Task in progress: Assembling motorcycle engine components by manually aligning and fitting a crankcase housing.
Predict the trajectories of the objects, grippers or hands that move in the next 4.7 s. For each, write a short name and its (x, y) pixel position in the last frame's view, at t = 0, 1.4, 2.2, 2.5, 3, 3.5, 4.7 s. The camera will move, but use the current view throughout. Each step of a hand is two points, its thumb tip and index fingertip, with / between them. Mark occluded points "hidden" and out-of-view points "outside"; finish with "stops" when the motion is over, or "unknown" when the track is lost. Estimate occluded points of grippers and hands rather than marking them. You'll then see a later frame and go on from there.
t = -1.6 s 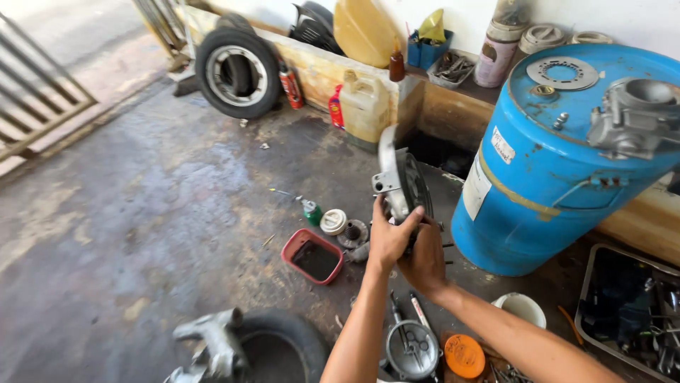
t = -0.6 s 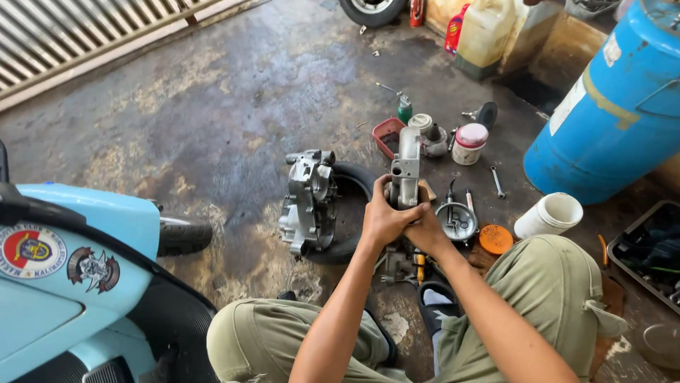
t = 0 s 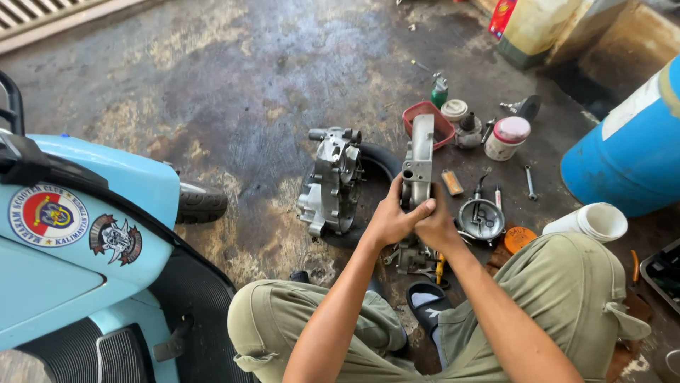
round grey crankcase half with fan shroud: (419, 165) (397, 190) (406, 192) (404, 194) (406, 196) (407, 198) (404, 187)
large silver crankcase half with mounting arm: (331, 181) (331, 181) (331, 181) (331, 181) (331, 181) (331, 181) (327, 160)
left hand: (437, 202)/(410, 169) (377, 179)/(374, 174) (379, 204)/(367, 192) (377, 205)/(369, 190) (375, 207)/(368, 191) (378, 210)/(368, 193) (331, 180)/(320, 156)
right hand: (411, 205)/(417, 184) (418, 173)/(422, 186) (430, 182)/(439, 194) (428, 188)/(436, 201) (430, 190)/(437, 203) (432, 193)/(439, 204) (341, 168)/(346, 179)

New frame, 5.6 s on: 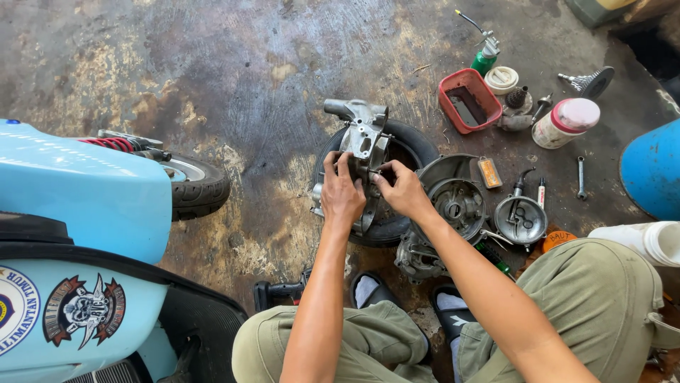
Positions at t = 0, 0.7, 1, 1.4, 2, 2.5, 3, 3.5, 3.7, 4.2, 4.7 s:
left hand: (359, 184)/(350, 155) (357, 184)/(351, 155) (358, 185)/(351, 156) (360, 183)/(356, 160) (363, 182)/(362, 165) (361, 182)/(363, 168) (370, 178)/(373, 170) (372, 178)/(372, 170) stops

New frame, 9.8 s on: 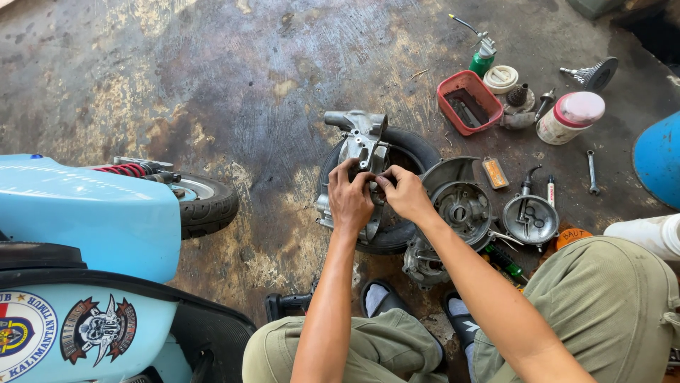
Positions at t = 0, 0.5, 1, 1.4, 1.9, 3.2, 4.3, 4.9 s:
large silver crankcase half with mounting arm: (356, 167) (356, 167) (356, 167) (357, 167) (358, 165) (345, 157) (352, 165) (352, 167)
left hand: (369, 182)/(373, 178) (368, 181)/(374, 178) (368, 181)/(374, 179) (370, 182)/(375, 178) (374, 182)/(380, 172) (497, 216)/(500, 212) (364, 203)/(357, 206) (365, 203)/(356, 204)
right hand: (382, 180)/(379, 181) (381, 180)/(378, 185) (380, 188)/(378, 180) (382, 184)/(379, 178) (407, 173)/(403, 166) (508, 224)/(510, 215) (373, 187)/(374, 203) (374, 191)/(375, 206)

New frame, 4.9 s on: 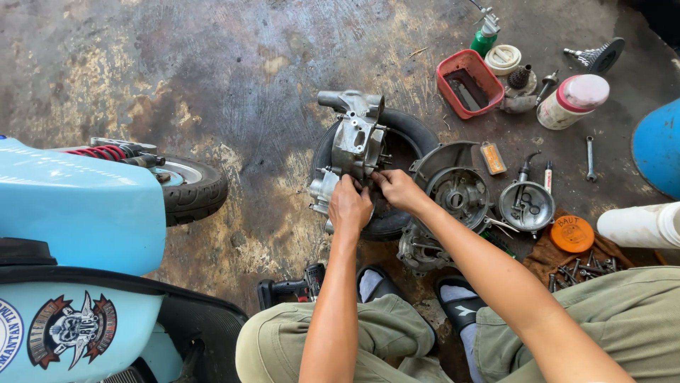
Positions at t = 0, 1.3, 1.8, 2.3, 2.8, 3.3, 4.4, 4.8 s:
right hand: (374, 176)/(375, 192) (382, 172)/(379, 192) (379, 183)/(380, 178) (380, 184)/(381, 176) (382, 181)/(382, 177) (379, 180)/(380, 167) (389, 178)/(388, 171) (395, 148)/(390, 166)

